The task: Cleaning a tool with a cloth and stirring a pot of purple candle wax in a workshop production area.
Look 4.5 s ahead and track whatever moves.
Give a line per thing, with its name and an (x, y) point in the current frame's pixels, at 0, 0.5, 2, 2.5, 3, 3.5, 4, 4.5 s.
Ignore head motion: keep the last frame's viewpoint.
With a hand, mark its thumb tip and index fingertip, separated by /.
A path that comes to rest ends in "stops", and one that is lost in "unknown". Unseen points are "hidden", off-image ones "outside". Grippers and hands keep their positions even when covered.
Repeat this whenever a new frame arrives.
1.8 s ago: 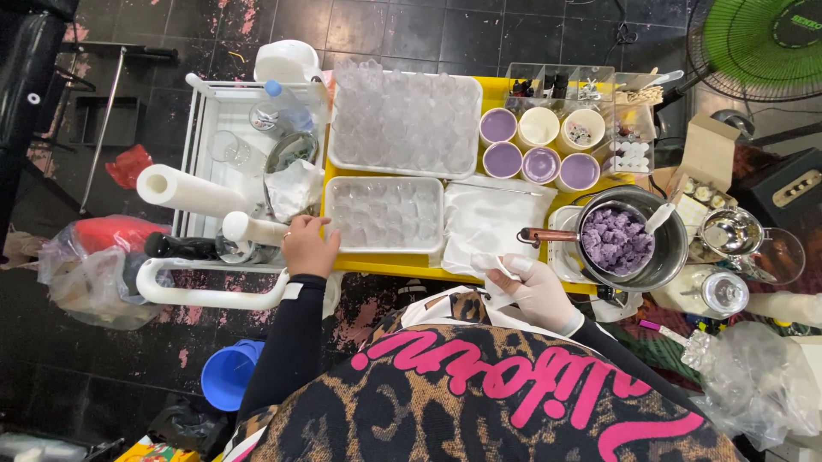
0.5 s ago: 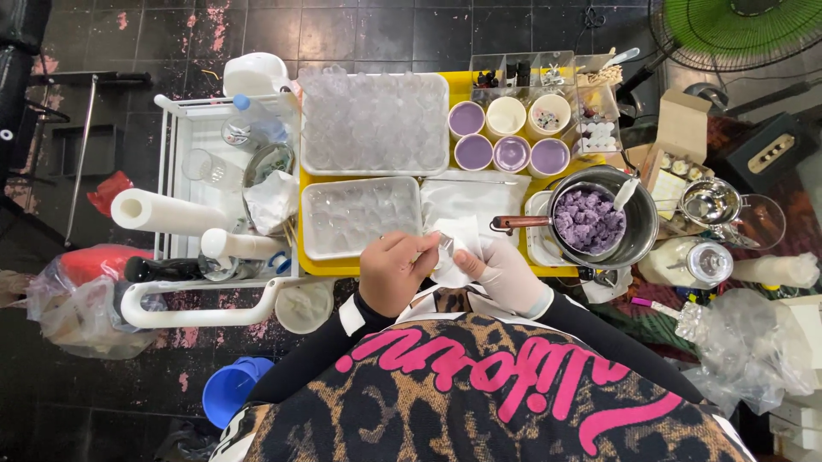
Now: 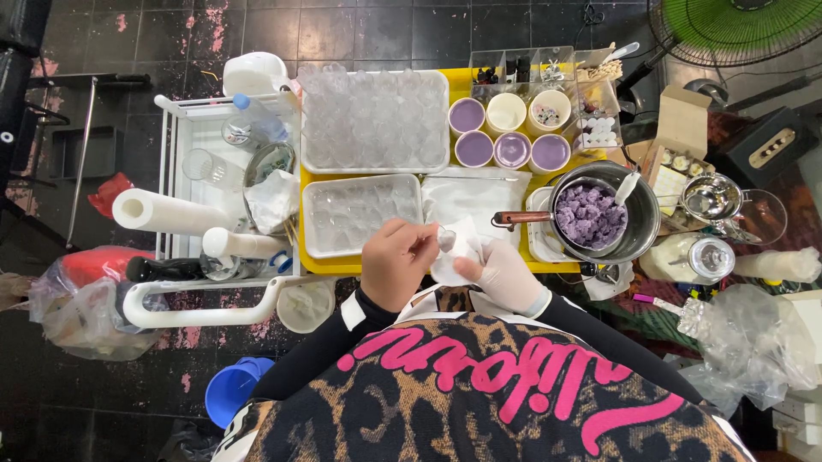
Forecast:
white wiping cloth: (456, 253) (467, 262) (470, 261) (465, 265) (447, 258) (463, 251) stops
small clear plastic cup: (444, 239) (445, 255) (448, 258) (451, 258) (380, 250) (306, 246) hidden hidden
left hand: (435, 242)/(435, 228) (452, 272)/(454, 234) (461, 272)/(456, 248) (448, 258)/(448, 250) (389, 251)/(381, 242) (313, 241)/(307, 235) (314, 247)/(308, 238) (332, 246)/(326, 243)
right hand: (458, 260)/(444, 251) (463, 256)/(448, 262) (484, 262)/(454, 255) (481, 273)/(455, 264) (454, 268)/(447, 264) (468, 258)/(458, 249) stops

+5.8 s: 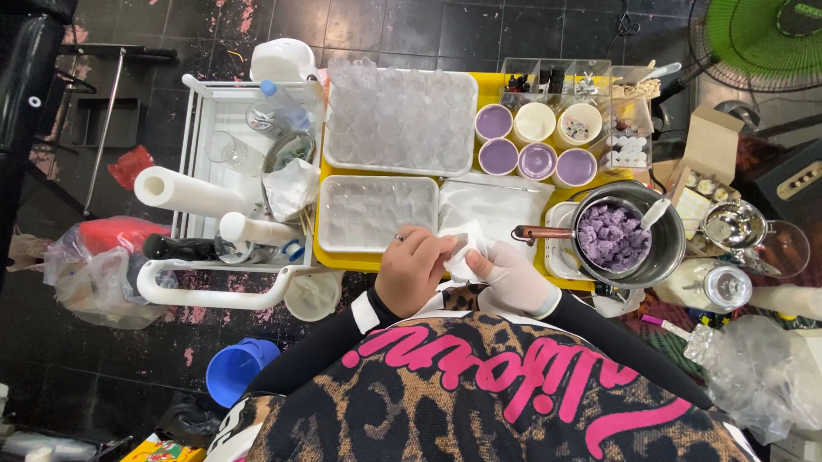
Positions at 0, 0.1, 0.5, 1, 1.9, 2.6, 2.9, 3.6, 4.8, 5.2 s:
white wiping cloth: (465, 250) (465, 251) (472, 255) (471, 256) (476, 256) (470, 257) (474, 259) (510, 255) (497, 275) (487, 274)
small clear plastic cup: (453, 246) (454, 247) (459, 251) (448, 247) (455, 254) (450, 251) (459, 253) (370, 230) hidden hidden
left hand: (444, 255)/(451, 244) (445, 256)/(453, 244) (463, 266)/(466, 240) (448, 260)/(453, 234) (456, 267)/(456, 245) (449, 253)/(461, 237) (457, 262)/(464, 240) (384, 234)/(376, 216) (379, 243)/(375, 240) (377, 232)/(372, 228)
right hand: (472, 255)/(449, 255) (472, 253)/(451, 257) (487, 250)/(464, 254) (483, 272)/(470, 247) (488, 272)/(464, 259) (500, 273)/(480, 256) (489, 275)/(486, 264) (520, 261)/(492, 251) (494, 274)/(482, 256) (485, 276)/(481, 253)

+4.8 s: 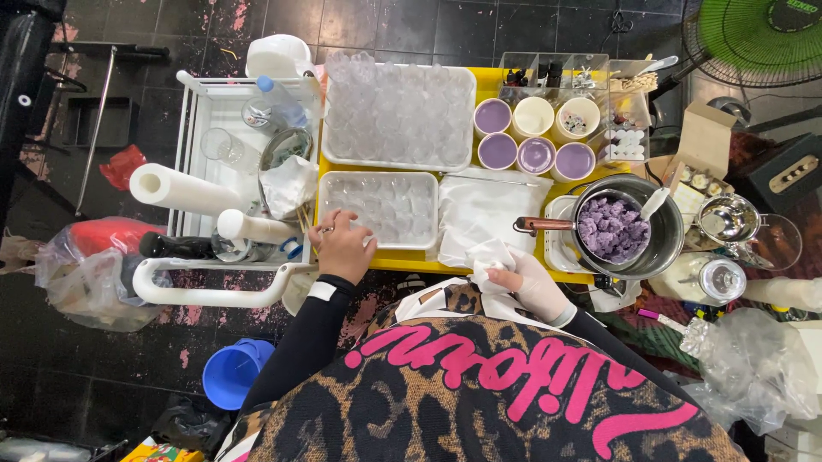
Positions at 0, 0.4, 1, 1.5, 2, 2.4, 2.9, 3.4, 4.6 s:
white wiping cloth: (492, 272) (483, 271) (469, 254) (486, 245) (475, 256) (484, 265) (474, 259) (468, 250) (500, 243)
small clear plastic cup: hidden (355, 235) (462, 242) (435, 229) (453, 244) (460, 247) (448, 250) (450, 239) (481, 240)
left hand: (374, 242)/(369, 238) (371, 230)/(366, 226) (466, 254)/(457, 243) (440, 247)/(430, 199) (451, 258)/(455, 229) (460, 264)/(457, 242) (448, 264)/(451, 239) (444, 250)/(450, 230) (467, 222)/(495, 230)
right hand: (489, 271)/(477, 253) (481, 273)/(476, 250) (486, 233)/(457, 232) (491, 240)/(482, 220) (470, 268)/(462, 246) (481, 255)/(465, 250) (474, 267)/(455, 255) (471, 253)/(459, 235) (515, 254)/(486, 235)

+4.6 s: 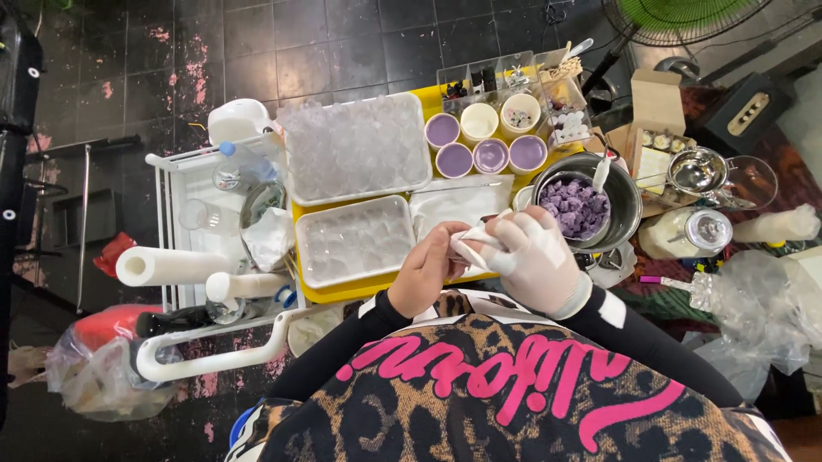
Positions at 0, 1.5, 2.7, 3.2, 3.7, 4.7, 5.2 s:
white wiping cloth: (474, 246) (471, 267) (465, 269) (463, 270) (443, 264) (444, 250) (423, 260)
small clear plastic cup: hidden hidden hidden hidden (346, 261) (403, 255) (413, 253)
left hand: (441, 233)/(470, 234) (366, 267)/(355, 270) (383, 272)/(370, 266) (378, 270)/(375, 270) (359, 260)/(358, 260) (417, 267)/(389, 237) (401, 246)/(417, 237)
right hand: (491, 254)/(458, 242) (477, 271)/(450, 256) (471, 275)/(466, 266) (463, 279)/(464, 270) (447, 264)/(437, 261) (441, 255)/(428, 244) (440, 270)/(419, 249)

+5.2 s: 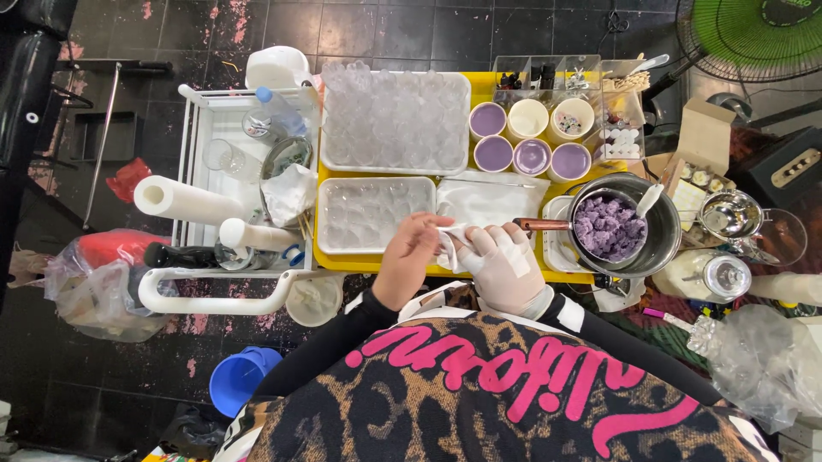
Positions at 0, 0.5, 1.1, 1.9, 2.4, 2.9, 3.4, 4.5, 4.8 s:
white wiping cloth: (452, 249) (470, 270) (469, 255) (475, 267) (478, 279) (477, 280) (469, 285) (458, 290) (445, 265)
small clear plastic cup: (442, 240) (450, 252) (447, 243) (456, 251) (451, 263) (347, 232) hidden hidden hidden
small clear plastic cup: hidden hidden hidden hidden hidden hidden hidden (385, 233) (404, 235)
left hand: (432, 230)/(449, 225) (449, 257)/(458, 236) (444, 247)/(451, 222) (450, 252)/(458, 238) (447, 269)/(452, 248) (361, 231)/(341, 210) (389, 243)/(372, 239) (394, 235)/(392, 229) (404, 253)/(402, 248)
right hand: (467, 262)/(451, 236) (477, 264)/(452, 248) (466, 258)/(447, 243) (473, 274)/(455, 261) (484, 281)/(464, 277) (485, 273)/(459, 267) (467, 275)/(452, 269) (462, 279)/(449, 273) (456, 251)/(442, 240)

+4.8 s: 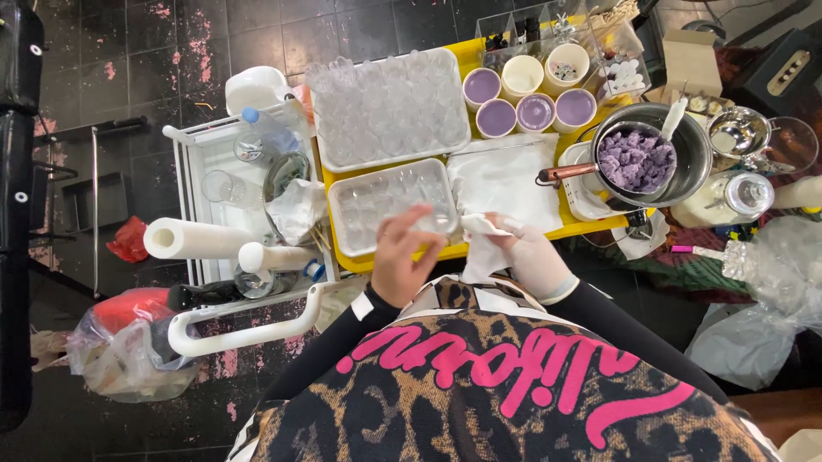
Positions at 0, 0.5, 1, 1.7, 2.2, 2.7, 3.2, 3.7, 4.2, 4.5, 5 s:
white wiping cloth: (482, 246) (480, 251) (483, 256) (480, 260) (477, 258) (492, 256) (504, 246) (513, 244) (525, 241) (516, 244) (526, 263)
small clear plastic cup: (435, 226) (465, 244) (451, 252) (458, 258) (457, 255) (464, 251) (477, 240) (483, 234) (490, 232) (497, 230) (509, 249)
left hand: (440, 244)/(437, 240) (472, 265)/(472, 266) (461, 268)/(448, 225) (466, 272)/(443, 244) (465, 274)/(448, 246) (465, 263)/(454, 235) (475, 253)/(470, 231) (489, 249)/(480, 225) (484, 229)/(489, 220) (493, 230)/(491, 222) (515, 260)/(508, 240)
right hand: (490, 229)/(472, 222) (482, 247)/(471, 263) (488, 260)/(465, 242) (464, 280)/(462, 265) (473, 281)/(456, 268) (493, 270)/(475, 258) (488, 264)/(491, 253) (511, 247)/(487, 227) (526, 248)/(504, 237) (527, 256)/(503, 234) (524, 252)/(503, 245)

